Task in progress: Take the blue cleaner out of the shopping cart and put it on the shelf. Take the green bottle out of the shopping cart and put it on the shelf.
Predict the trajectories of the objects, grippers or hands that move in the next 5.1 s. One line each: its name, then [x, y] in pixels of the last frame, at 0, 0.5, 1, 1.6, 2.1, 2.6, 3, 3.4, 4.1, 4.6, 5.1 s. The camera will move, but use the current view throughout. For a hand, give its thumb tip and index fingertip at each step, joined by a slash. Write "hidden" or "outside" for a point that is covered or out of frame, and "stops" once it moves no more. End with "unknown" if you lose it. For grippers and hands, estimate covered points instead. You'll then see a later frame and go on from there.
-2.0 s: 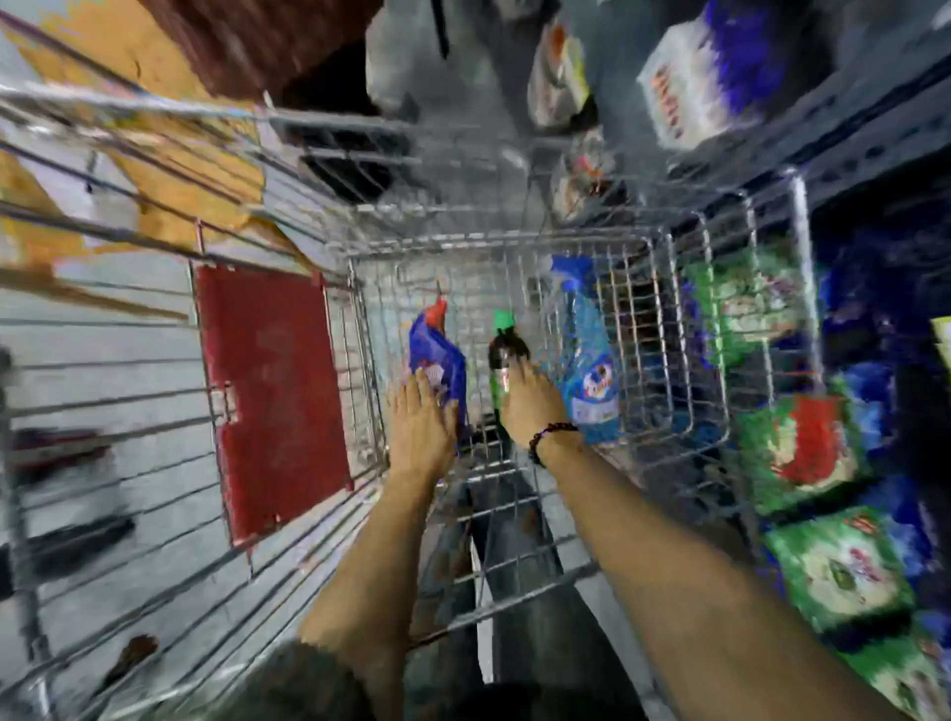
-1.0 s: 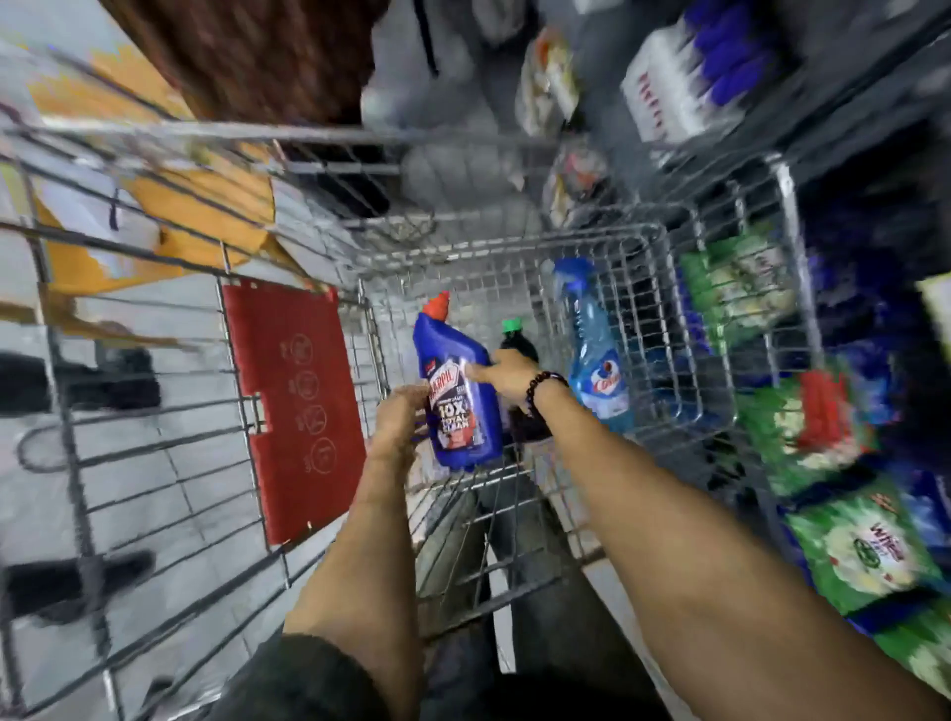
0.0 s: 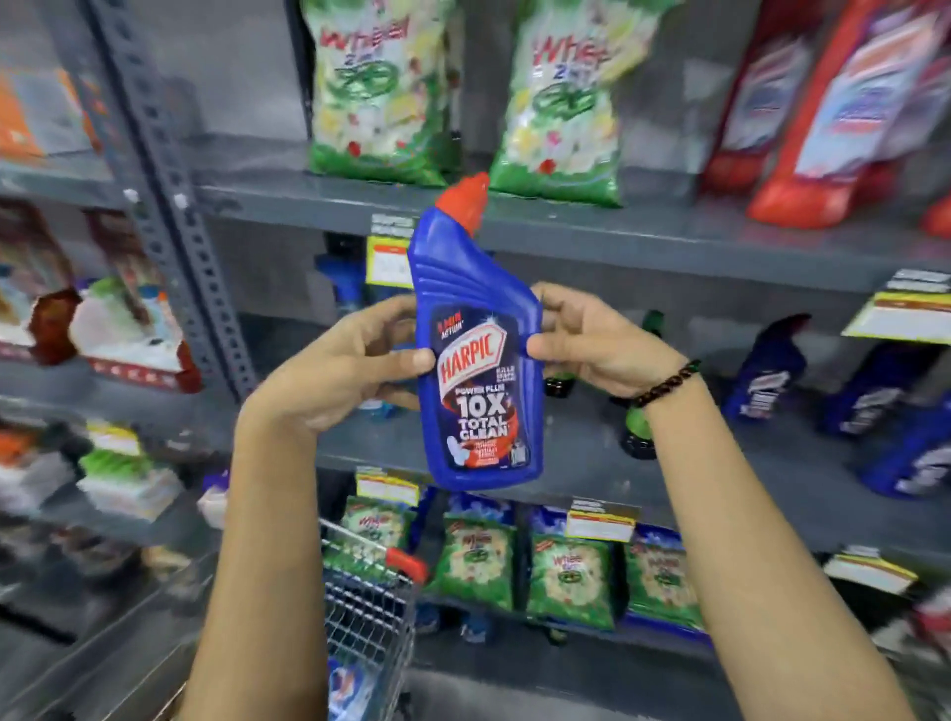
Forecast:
blue Harpic cleaner bottle: [475, 354] [738, 460] [812, 435] stops
dark Sunny bottle with green cap: outside outside outside outside outside outside outside outside [219, 416] [396, 395] [562, 404]
left hand: [445, 365]/[457, 315] [719, 462]/[727, 427] [797, 440]/[797, 410] [742, 465]/[714, 440] [359, 597]/[351, 582] outside outside outside [169, 426]/[198, 394] [361, 393]/[377, 363] [543, 408]/[545, 382]
right hand: [525, 352]/[505, 322] [776, 469]/[769, 441] [858, 442]/[848, 416] [810, 469]/[821, 474] [420, 553]/[427, 536] [272, 695]/[283, 701] outside outside [237, 381]/[228, 384] [420, 371]/[402, 356] [582, 408]/[576, 381]

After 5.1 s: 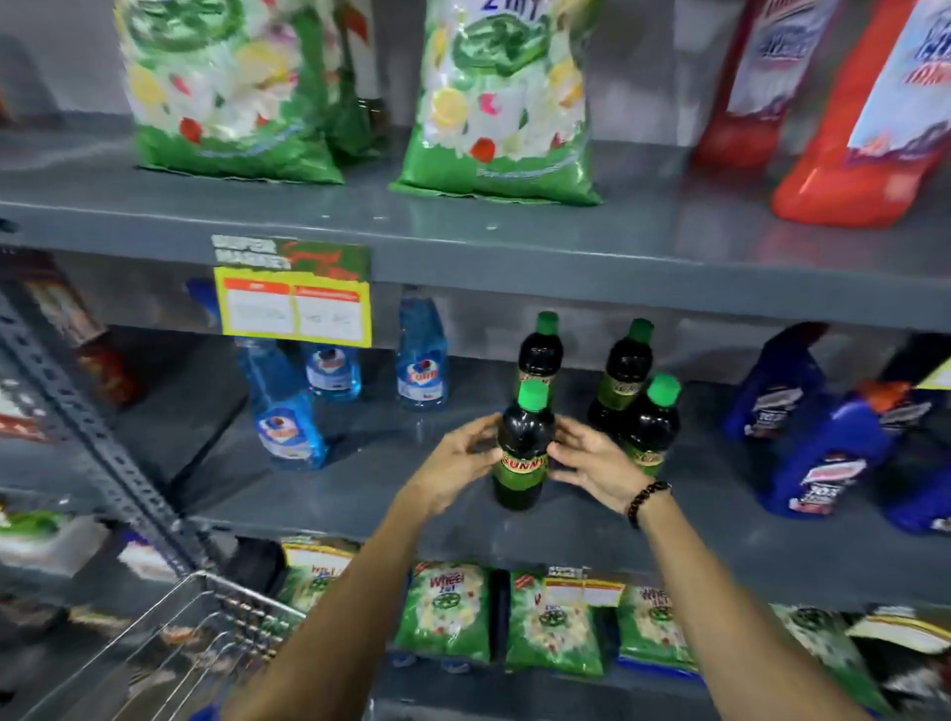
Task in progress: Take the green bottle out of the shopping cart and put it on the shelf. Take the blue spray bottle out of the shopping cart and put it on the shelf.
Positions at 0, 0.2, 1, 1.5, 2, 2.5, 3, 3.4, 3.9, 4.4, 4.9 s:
dark Sunny bottle with green cap: [523, 449] [542, 426] stops
blue Colin spray bottle: outside outside outside outside outside [188, 679] [159, 481] [337, 452] [396, 408] [409, 409] [406, 410]
left hand: [499, 457]/[503, 420] [522, 435]/[522, 399] [225, 706]/[230, 683] outside outside outside/[132, 715] outside/[36, 554] [301, 500]/[310, 459] [372, 415]/[369, 394] [343, 460]/[275, 436] [335, 451]/[274, 432]
right hand: [548, 452]/[540, 415] [565, 431]/[559, 395] [298, 640]/[303, 601] [250, 716]/outside outside [167, 659]/[175, 654] [147, 476]/[123, 449] [360, 462]/[347, 429] [410, 404]/[414, 376] [404, 484]/[420, 441] [398, 474]/[412, 452]

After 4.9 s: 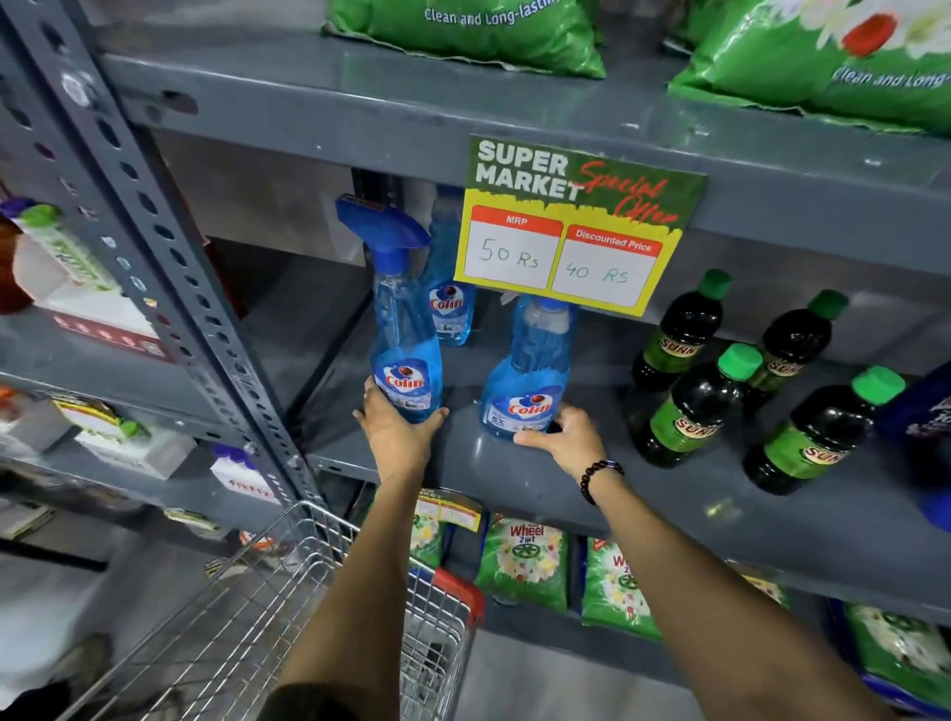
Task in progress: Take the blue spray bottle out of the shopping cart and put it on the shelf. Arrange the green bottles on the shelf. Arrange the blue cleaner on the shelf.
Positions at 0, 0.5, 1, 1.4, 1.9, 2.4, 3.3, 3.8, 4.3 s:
dark Sunny bottle with green cap: [694, 409] [694, 409] [694, 409] [694, 409] [698, 408] [689, 409] [680, 412] [669, 406] [669, 406]
dark Sunny bottle with green cap: [817, 434] [817, 434] [817, 434] [817, 434] [816, 428] [814, 431] [798, 438] [781, 434] [781, 434]
left hand: [444, 407]/[376, 379] [442, 410]/[371, 380] [472, 473]/[430, 454] [665, 504]/[608, 449] [688, 453]/[629, 427] [672, 454]/[622, 427] [671, 464]/[623, 430] [811, 561]/[769, 520] outside/[895, 493]
right hand: [513, 440]/[524, 416] [510, 443]/[523, 419] [552, 491]/[576, 442] [757, 519]/[803, 501] [766, 477]/[794, 448] [765, 481]/[790, 454] [758, 492]/[785, 462] [878, 576]/[933, 543] outside

